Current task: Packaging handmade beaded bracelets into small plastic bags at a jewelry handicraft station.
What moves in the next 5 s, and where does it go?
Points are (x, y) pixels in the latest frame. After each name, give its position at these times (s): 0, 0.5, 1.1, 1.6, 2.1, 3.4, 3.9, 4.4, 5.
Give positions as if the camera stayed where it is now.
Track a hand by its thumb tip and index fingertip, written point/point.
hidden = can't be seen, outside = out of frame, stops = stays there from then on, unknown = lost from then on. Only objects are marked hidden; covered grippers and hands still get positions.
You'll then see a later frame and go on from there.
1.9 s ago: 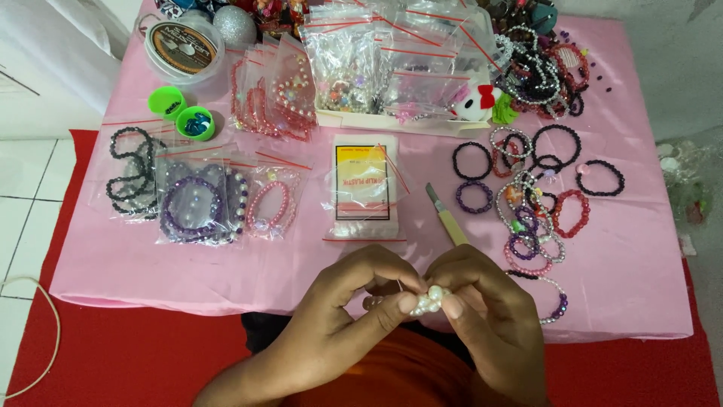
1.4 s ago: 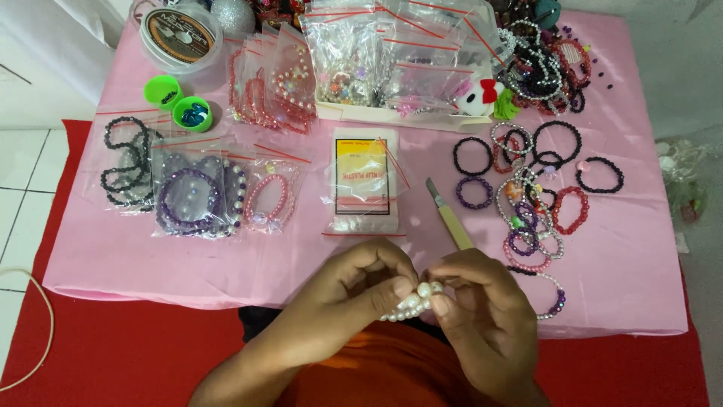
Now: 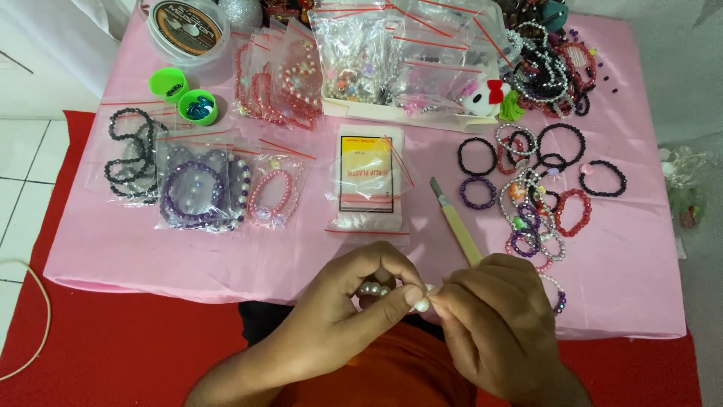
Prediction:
white pearl bracelet: (400, 296) (402, 299) (404, 302) (410, 304) (415, 305) (395, 304) (389, 302) (386, 305) (392, 302)
left hand: (420, 292)/(421, 293) (418, 294)/(422, 294) (425, 303)/(425, 303) (420, 302)/(424, 298) (415, 298)/(417, 297) (413, 295)/(418, 297) (409, 298)/(406, 296) (408, 304)/(406, 297) (396, 296)/(402, 297)
right hand: (442, 296)/(437, 291) (434, 304)/(436, 291) (443, 304)/(440, 305) (439, 312)/(439, 286) (435, 306)/(435, 294) (426, 310)/(425, 299) (424, 308)/(420, 297) (425, 308)/(422, 301) (434, 300)/(432, 303)

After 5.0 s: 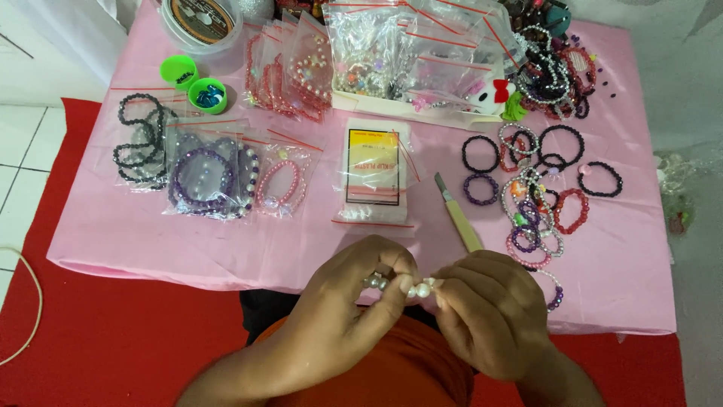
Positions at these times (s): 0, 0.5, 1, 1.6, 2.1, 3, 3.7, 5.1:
white pearl bracelet: (401, 286) (401, 291) (408, 306) (404, 300) (412, 305) (396, 296) (407, 297) (396, 306)
left hand: (406, 279)/(411, 281) (417, 294)/(418, 269) (410, 298)/(413, 282) (409, 303)/(404, 274) (412, 303)/(403, 268) (394, 298)/(382, 273) (400, 299)/(413, 282) (395, 289)/(402, 296)
right hand: (442, 285)/(440, 288) (441, 294)/(441, 292) (433, 296)/(431, 293) (441, 301)/(438, 293) (439, 302)/(433, 296) (419, 300)/(408, 285) (427, 295)/(422, 275) (415, 300)/(412, 286)

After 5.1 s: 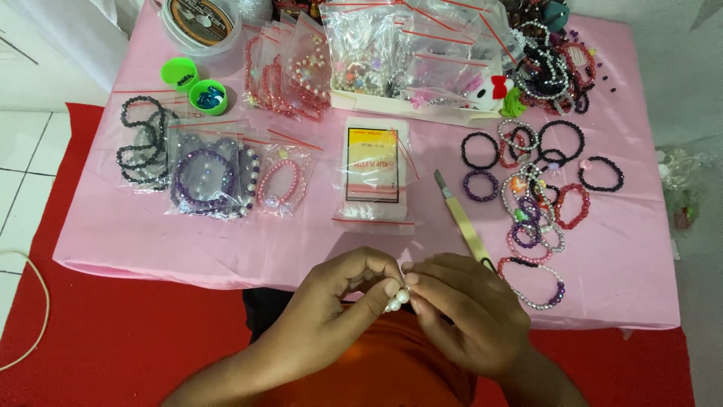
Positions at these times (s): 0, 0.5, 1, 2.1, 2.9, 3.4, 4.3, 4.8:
white pearl bracelet: (395, 300) (395, 303) (390, 308) (407, 300) (398, 289) (414, 272) (425, 260) (398, 268)
left hand: (394, 283)/(401, 290) (397, 286)/(405, 288) (394, 286)/(403, 293) (400, 287)/(408, 291) (395, 280)/(399, 283) (403, 279)/(404, 251) (392, 270)/(403, 253) (366, 275)/(377, 253)
right hand: (415, 294)/(412, 279) (412, 293)/(412, 281) (412, 298)/(413, 291) (435, 293)/(429, 292) (424, 284)/(416, 280) (423, 270)/(404, 241) (449, 251)/(439, 251) (418, 266)/(409, 263)

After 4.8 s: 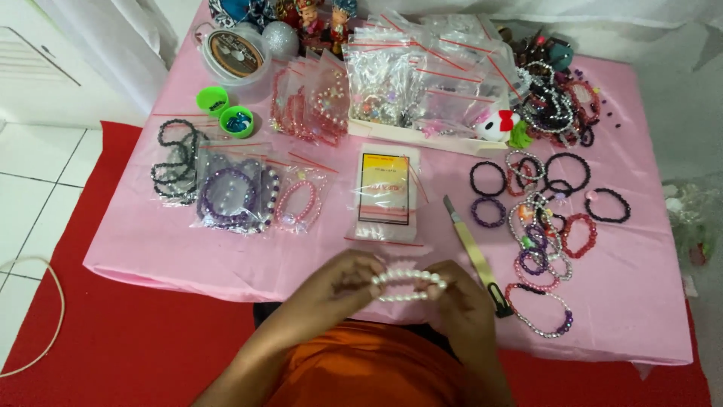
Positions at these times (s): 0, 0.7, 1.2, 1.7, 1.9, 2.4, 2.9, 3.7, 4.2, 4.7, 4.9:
white pearl bracelet: (409, 286) (490, 258) (506, 258) (461, 262) (473, 237) (452, 246) (453, 250) (420, 240) (421, 272) (412, 266) (404, 256)
small clear zip bag: (390, 188) (387, 193) (420, 262) (397, 265) (415, 267) (416, 270) (420, 266) (412, 247) (422, 263) (416, 251) (406, 242)
left hand: (378, 291)/(389, 271) (405, 242)/(399, 209) (407, 268)/(397, 263) (423, 285)/(417, 268) (428, 284)/(412, 270) (430, 294)/(420, 265) (432, 286)/(421, 263) (411, 246)/(426, 240) (419, 248)/(434, 247) (405, 251)/(421, 244) (394, 243)/(409, 231)
right hand: (428, 285)/(420, 282) (490, 270)/(489, 261) (531, 262)/(531, 245) (481, 248)/(477, 234) (494, 234)/(494, 222) (471, 231)/(470, 219) (470, 245)/(468, 232) (433, 226)/(424, 209) (447, 267)/(427, 248) (451, 255)/(460, 205) (422, 272)/(424, 252)

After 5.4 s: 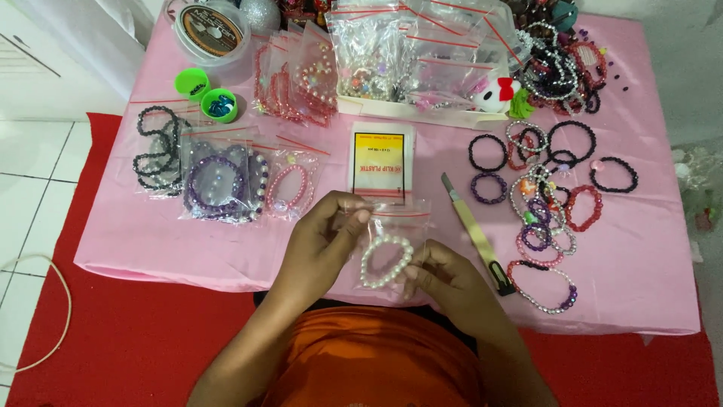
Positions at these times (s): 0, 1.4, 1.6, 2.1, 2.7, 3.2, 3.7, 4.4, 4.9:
white pearl bracelet: (386, 261) hidden hidden hidden (393, 251) (398, 273) (386, 277) (361, 48) (372, 63)
small clear zip bag: (390, 249) (395, 261) (394, 265) (398, 269) (396, 252) (401, 276) (391, 267) (363, 42) (373, 56)
left hand: (365, 215)/(368, 213) (388, 260)/(385, 262) (386, 266)/(386, 266) (390, 264)/(390, 266) (360, 218)/(375, 229) (376, 261)/(376, 251) (372, 250)/(375, 229) (367, 53)/(374, 41) (356, 84)/(347, 74)
right hand: (408, 267)/(408, 278) (401, 264)/(395, 264) (401, 270)/(396, 267) (406, 275)/(403, 267) (426, 269)/(426, 269) (430, 296)/(428, 292) (398, 278)/(392, 273) (418, 267)/(403, 258) (415, 264)/(400, 258)

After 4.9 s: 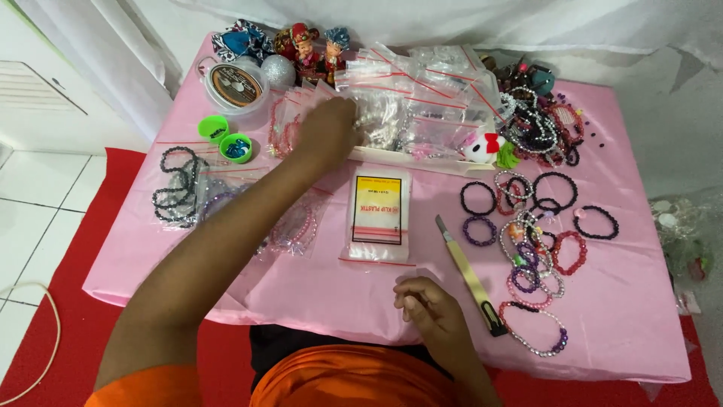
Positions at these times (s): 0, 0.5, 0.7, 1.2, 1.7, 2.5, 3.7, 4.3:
small clear zip bag: hidden hidden hidden hidden hidden hidden (452, 269) (385, 293)
left hand: (359, 133)/(351, 124) (377, 148)/(364, 130) (353, 174)/(371, 144) (367, 256)/(370, 248) (369, 242)/(377, 240) (376, 246)/(372, 242) (381, 273)/(381, 234) (346, 305)/(338, 284)
right hand: (409, 298)/(395, 292) (408, 297)/(393, 292) (408, 297)/(395, 295) (418, 292)/(404, 292) (377, 261)/(387, 246) (374, 270)/(379, 257) (467, 277)/(467, 277) (417, 306)/(417, 308)

